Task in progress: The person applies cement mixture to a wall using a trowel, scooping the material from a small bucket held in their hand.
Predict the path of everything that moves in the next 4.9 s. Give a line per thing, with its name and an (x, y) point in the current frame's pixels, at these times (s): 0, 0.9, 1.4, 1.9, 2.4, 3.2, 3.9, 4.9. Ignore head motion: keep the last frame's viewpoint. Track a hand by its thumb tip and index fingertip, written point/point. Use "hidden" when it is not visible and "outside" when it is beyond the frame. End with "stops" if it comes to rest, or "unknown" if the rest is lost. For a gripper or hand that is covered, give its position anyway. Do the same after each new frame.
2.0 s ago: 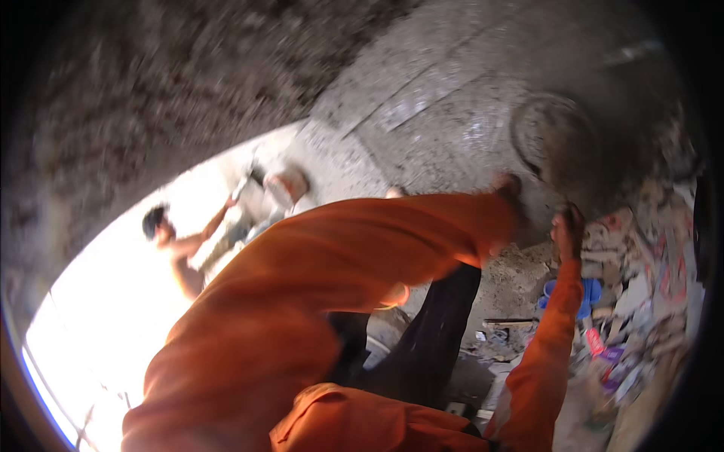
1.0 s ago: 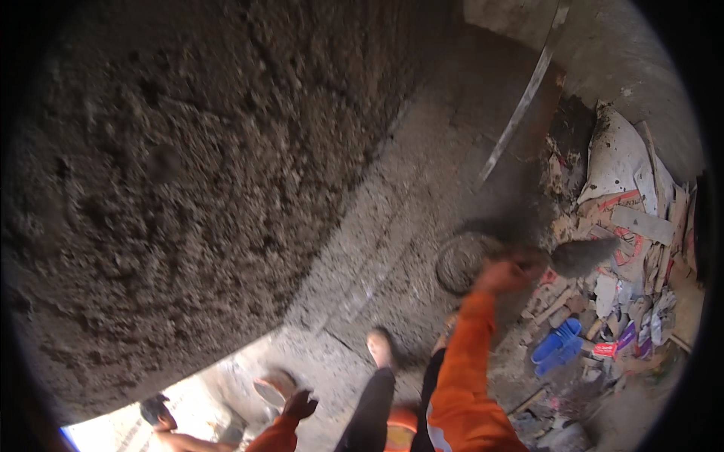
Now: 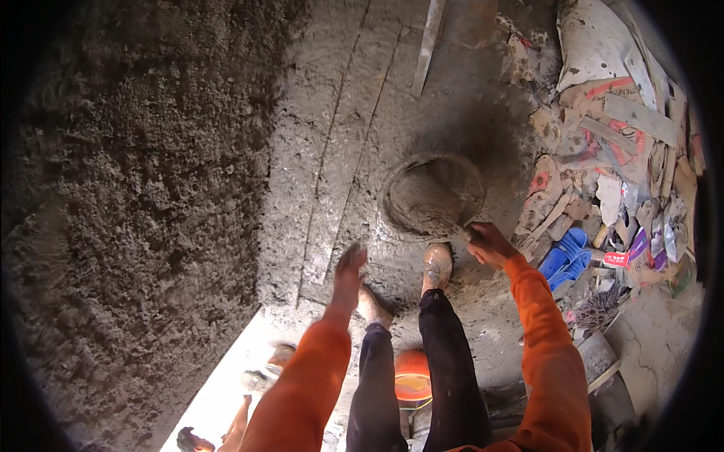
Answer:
cement-coated mortar bucket: (432, 197) (432, 197) (424, 196) (412, 196) (418, 193) (407, 191) (231, 334) hidden
wooden-handled trowel: (439, 206) (388, 228) (462, 187) (447, 217) (406, 75) (446, 204) (469, 40) outside
left hand: (362, 251)/(359, 245) (360, 228)/(350, 224) (420, 237)/(410, 231) (387, 219)/(372, 213) (322, 253)/(314, 248) (387, 219)/(383, 221) (273, 354)/(273, 346) (317, 339)/(271, 281)
right hand: (466, 241)/(466, 242) (388, 258)/(387, 218) (452, 214)/(454, 205) (465, 262)/(466, 260) (373, 63)/(390, 61) (430, 233)/(434, 229) (344, 64)/(362, 62) unknown

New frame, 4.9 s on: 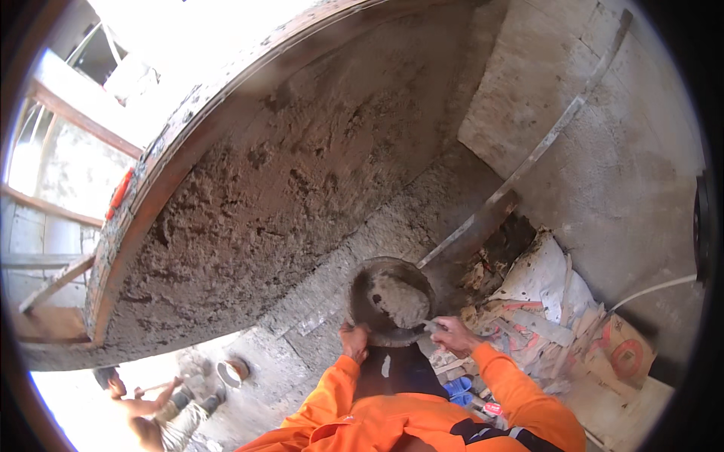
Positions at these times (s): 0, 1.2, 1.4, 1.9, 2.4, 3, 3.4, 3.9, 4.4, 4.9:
cement-coated mortar bucket: (390, 301) (371, 275) (411, 268) (459, 286) (449, 317) (474, 289) (494, 275) (511, 265) (525, 283) (524, 281)
wooden-handled trowel: (406, 305) (399, 271) (412, 279) (468, 268) (455, 237) (477, 229) (473, 206) (498, 250) (490, 201) (505, 258)
left hand: (366, 326)/(363, 314) (349, 304)/(347, 292) (387, 300)/(381, 289) (452, 320)/(439, 314) (443, 339)/(435, 333) (461, 315)/(450, 310) (480, 304)/(460, 308) (487, 297)/(473, 297) (494, 302)/(478, 305) (498, 303)/(482, 307)
right hand: (433, 334)/(433, 334) (407, 302)/(412, 292) (439, 303)/(442, 296) (504, 247)/(496, 237) (490, 211)/(482, 205) (511, 205)/(506, 208) (505, 173)/(496, 171) (532, 208)/(519, 209) (515, 162)/(503, 160) (535, 212)/(524, 211)

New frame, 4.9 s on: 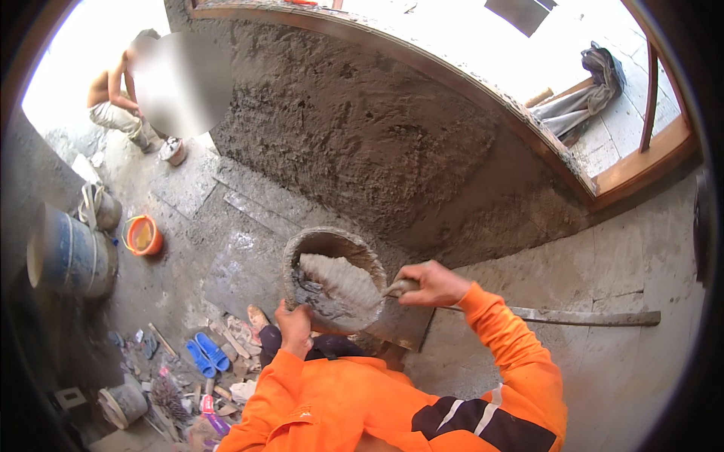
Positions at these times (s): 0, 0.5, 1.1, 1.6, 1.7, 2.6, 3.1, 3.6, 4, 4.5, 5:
cement-coated mortar bucket: (334, 278) (322, 279) (306, 282) (302, 286) (305, 277) (280, 279) (275, 264) (258, 287) (270, 286) (286, 266) (268, 290)
wooden-handled trowel: (351, 282) (373, 256) (346, 245) (331, 264) (320, 285) (327, 257) (290, 275) (297, 257) (308, 248) (295, 272) (308, 223)
left hand: (308, 308)/(300, 296) (302, 308)/(295, 295) (289, 312)/(280, 300) (288, 317)/(277, 304) (293, 309)/(282, 297) (268, 308)/(260, 298) (260, 291)/(252, 276) (245, 315)/(236, 305) (258, 314)/(248, 302) (276, 297)/(264, 283) (262, 320)/(245, 311)
right hand: (405, 295)/(400, 287) (419, 255)/(413, 246) (392, 248)/(393, 248) (365, 275)/(365, 266) (344, 293)/(345, 284) (364, 256)/(363, 246) (322, 294)/(325, 282) (333, 258)/(333, 257) (356, 243)/(348, 234) (332, 290)/(332, 277) (339, 219)/(339, 220)

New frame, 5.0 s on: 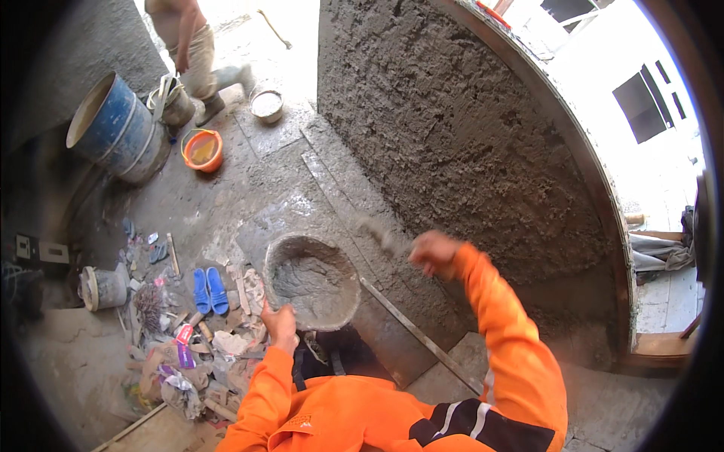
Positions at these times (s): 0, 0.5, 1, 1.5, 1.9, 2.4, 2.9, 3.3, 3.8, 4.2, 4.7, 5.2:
cement-coated mortar bucket: (311, 281) (337, 264) (337, 271) (362, 266) (347, 263) (340, 266) (385, 277) (379, 285) (383, 279) (371, 279) (290, 280) (274, 250)
wooden-handled trowel: (387, 240) (361, 257) (424, 236) (386, 263) (356, 271) (494, 259) (372, 293) (511, 214) (423, 280) (367, 286) (338, 265) (324, 237)
left hand: (291, 308)/(277, 289) (312, 292)/(307, 271) (308, 296)/(302, 279) (329, 290)/(327, 267) (312, 287)/(307, 265) (306, 288)/(301, 266) (345, 298)/(344, 273) (336, 301)/(337, 282) (350, 297)/(343, 268) (337, 301)/(332, 280) (270, 310)/(259, 292) (258, 276)/(248, 253)
right hand: (420, 253)/(417, 253) (378, 292)/(378, 281) (467, 264)/(464, 259) (403, 297)/(407, 285) (406, 308)/(414, 288) (505, 308)/(505, 301) (400, 327)/(408, 319) (530, 276)/(526, 274) (433, 315)/(437, 306) (392, 321)/(401, 309) (389, 276)/(387, 276) (369, 253)/(366, 241)

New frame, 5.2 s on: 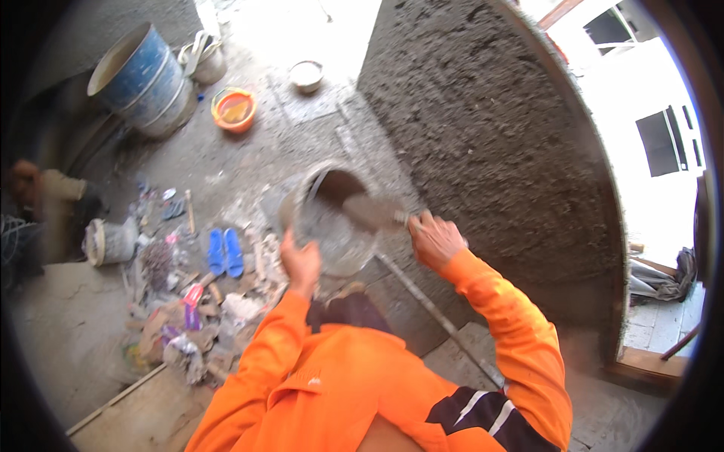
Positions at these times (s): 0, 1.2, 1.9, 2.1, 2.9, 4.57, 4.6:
cement-coated mortar bucket: (328, 219) (297, 225) (399, 187) (382, 182) (286, 181) (326, 135) (339, 130)
wooden-handled trowel: (380, 214) (512, 113) (380, 213) (378, 193) (432, 105) (360, 129) (374, 117)
left hand: (310, 244)/(300, 220) (274, 252)/(256, 234) (363, 215)/(356, 180) (349, 207)/(341, 181) (267, 202)/(254, 189) (301, 155)/(285, 140) (310, 148)/(295, 130)
right hand: (421, 233)/(418, 222) (504, 148)/(508, 155) (404, 235)/(409, 227) (402, 229)/(410, 217) (460, 147)/(458, 135) (403, 154)/(403, 141) (399, 146)/(400, 133)

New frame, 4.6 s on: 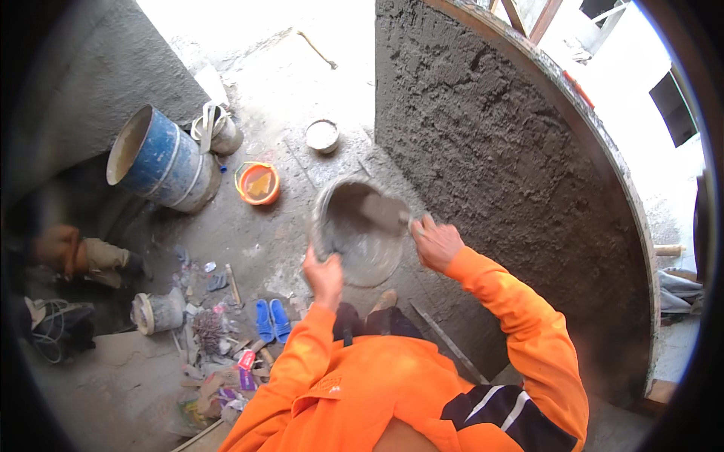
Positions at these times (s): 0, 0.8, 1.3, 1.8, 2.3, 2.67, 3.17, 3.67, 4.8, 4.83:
cement-coated mortar bucket: (358, 232) (380, 184) (303, 242) (285, 217) (279, 155) (283, 108) (297, 65) (292, 90) (260, 83) (261, 82)
wooden-handled trowel: (390, 214) (368, 205) (362, 176) (357, 215) (301, 143) (318, 129) (284, 84) (359, 94) (415, 99) (416, 96)
left hand: (332, 257)/(314, 238) (346, 219)/(332, 192) (286, 268)/(266, 258) (265, 217)/(258, 201) (246, 156)/(248, 132) (259, 108)/(262, 84) (265, 70)/(269, 52) (263, 81)/(263, 79) (240, 73)/(238, 72) (240, 72)/(239, 72)
right hand: (421, 242)/(420, 227) (395, 239)/(401, 228) (402, 189)/(398, 189) (380, 257)/(379, 254) (308, 200)/(312, 170) (313, 144)/(318, 141) (301, 103)/(288, 103) (306, 127)/(335, 114) (390, 87)/(394, 90) (391, 86)/(394, 88)

